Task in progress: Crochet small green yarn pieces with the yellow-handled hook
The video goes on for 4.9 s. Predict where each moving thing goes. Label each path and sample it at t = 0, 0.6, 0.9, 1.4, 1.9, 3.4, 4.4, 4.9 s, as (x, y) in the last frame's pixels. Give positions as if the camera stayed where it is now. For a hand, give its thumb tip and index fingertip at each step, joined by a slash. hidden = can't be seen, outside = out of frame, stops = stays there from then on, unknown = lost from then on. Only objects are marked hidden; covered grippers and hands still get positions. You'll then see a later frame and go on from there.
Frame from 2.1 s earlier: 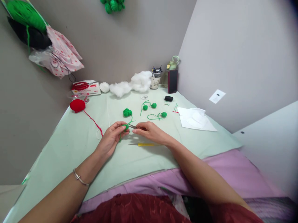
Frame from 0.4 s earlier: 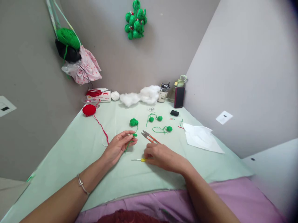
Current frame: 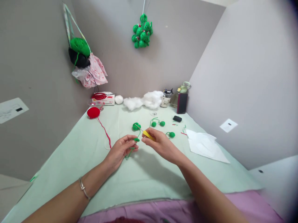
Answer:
yellow-handled crochet hook: (148, 135) (143, 139) (144, 140) (152, 131) (152, 131) (155, 130) (153, 132) (151, 135)
right hand: (143, 139)/(147, 141) (139, 143)/(143, 147) (139, 137)/(142, 145) (150, 127)/(147, 133) (150, 128)/(147, 132) (153, 127)/(148, 132) (148, 130)/(146, 137) (145, 134)/(144, 138)

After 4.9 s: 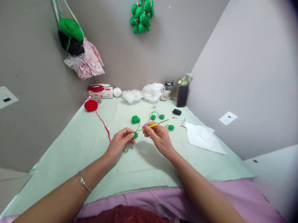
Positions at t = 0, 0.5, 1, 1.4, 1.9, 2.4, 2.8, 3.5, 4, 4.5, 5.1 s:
yellow-handled crochet hook: (151, 126) (151, 128) (149, 129) (151, 126) (157, 123) (157, 123) (155, 125) (150, 128) (172, 152) (205, 146) (190, 147)
small green crochet piece: (136, 136) (136, 137) (138, 136) (138, 136) (137, 136) (137, 136) (138, 137) (139, 138) (150, 150) (190, 153) (164, 148)
left hand: (138, 133)/(135, 135) (138, 134)/(136, 134) (140, 135)/(138, 134) (139, 135)/(136, 136) (139, 135)/(136, 136) (139, 135)/(136, 136) (140, 136)/(136, 137) (140, 134)/(138, 137) (151, 144)/(149, 149) (119, 142)/(117, 146) (87, 85)/(117, 94)
right hand: (145, 125)/(144, 130) (144, 127)/(143, 132) (142, 128)/(140, 132) (147, 124)/(144, 127) (153, 120)/(150, 124) (153, 120)/(150, 126) (151, 121)/(149, 127) (147, 126)/(142, 130) (153, 148)/(153, 150) (191, 143)/(192, 147) (168, 141)/(171, 142)

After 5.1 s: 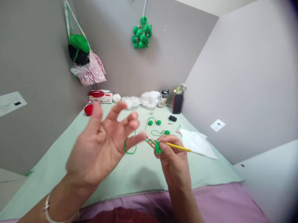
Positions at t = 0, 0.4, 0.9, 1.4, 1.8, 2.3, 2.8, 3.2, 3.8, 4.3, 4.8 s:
yellow-handled crochet hook: (177, 147) (171, 156) (162, 157) (160, 157) (164, 155) (162, 153) (166, 146) (168, 169) (166, 156) (164, 152) (167, 149)
small green crochet piece: (158, 147) (149, 149) (144, 148) (142, 149) (143, 151) (143, 150) (144, 151) (143, 152) (144, 152) stops
left hand: (102, 97)/(125, 106) (149, 152)/(150, 144) (146, 148)/(146, 139) (144, 148)/(146, 138) (144, 146)/(145, 140) (145, 148)/(144, 138) (144, 148)/(146, 140) (146, 151)/(145, 139) (146, 150)/(147, 139) (145, 149)/(145, 139) (143, 150)/(146, 142)
right hand: (160, 142)/(163, 143) (153, 146)/(155, 148) (147, 148)/(148, 150) (146, 151)/(145, 150) (151, 149)/(148, 148) (150, 149)/(145, 147) (159, 144)/(153, 149) (152, 159)/(145, 155) (151, 150)/(145, 148) (153, 149)/(148, 149) (160, 148)/(152, 150)

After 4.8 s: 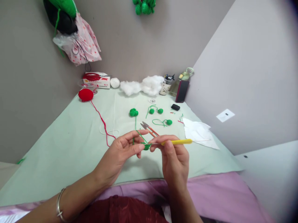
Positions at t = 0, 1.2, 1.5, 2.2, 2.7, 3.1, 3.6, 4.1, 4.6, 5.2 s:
yellow-handled crochet hook: (177, 142) (156, 176) (179, 148) (176, 148) (175, 142) (182, 148) (178, 159) (168, 164) (175, 141) (184, 156)
right hand: (166, 141)/(157, 143) (150, 154)/(143, 148) (163, 142)/(154, 144) (159, 142)/(152, 140) (163, 138)/(157, 140) (165, 143)/(157, 144) (159, 148)/(151, 144) (154, 148)/(149, 144) (164, 138)/(156, 141) (164, 149)/(156, 146)

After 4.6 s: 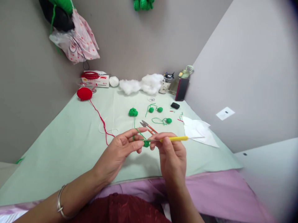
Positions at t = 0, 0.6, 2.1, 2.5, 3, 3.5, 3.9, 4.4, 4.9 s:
yellow-handled crochet hook: (175, 139) (185, 154) (175, 148) (182, 146) (176, 147) (176, 150) (174, 152) (168, 160) (175, 160)
left hand: (146, 139)/(149, 129) (146, 141)/(147, 128) (148, 142)/(148, 128) (143, 136)/(147, 130) (148, 141)/(148, 127) (148, 142)/(148, 130) (150, 144)/(145, 123) (151, 143)/(148, 129) (149, 144)/(144, 125)
right hand: (164, 137)/(156, 140) (164, 147)/(156, 144) (157, 141)/(150, 141) (163, 141)/(156, 141) (159, 142)/(153, 142) (160, 144)/(151, 145) (156, 146)/(148, 144) (154, 147)/(148, 142) (156, 149)/(149, 145)

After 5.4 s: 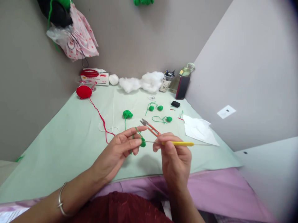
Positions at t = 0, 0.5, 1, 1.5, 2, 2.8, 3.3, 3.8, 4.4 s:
yellow-handled crochet hook: (180, 144) (174, 143) (177, 141) (184, 149) (181, 156) (156, 168) (175, 141) (181, 159) (184, 151)
right hand: (166, 140)/(158, 141) (160, 139)/(153, 139) (166, 139)/(156, 142) (166, 143)/(158, 141) (160, 148)/(153, 146) (150, 148)/(144, 142) (160, 138)/(153, 138) (160, 150)/(152, 147) (164, 144)/(155, 142)

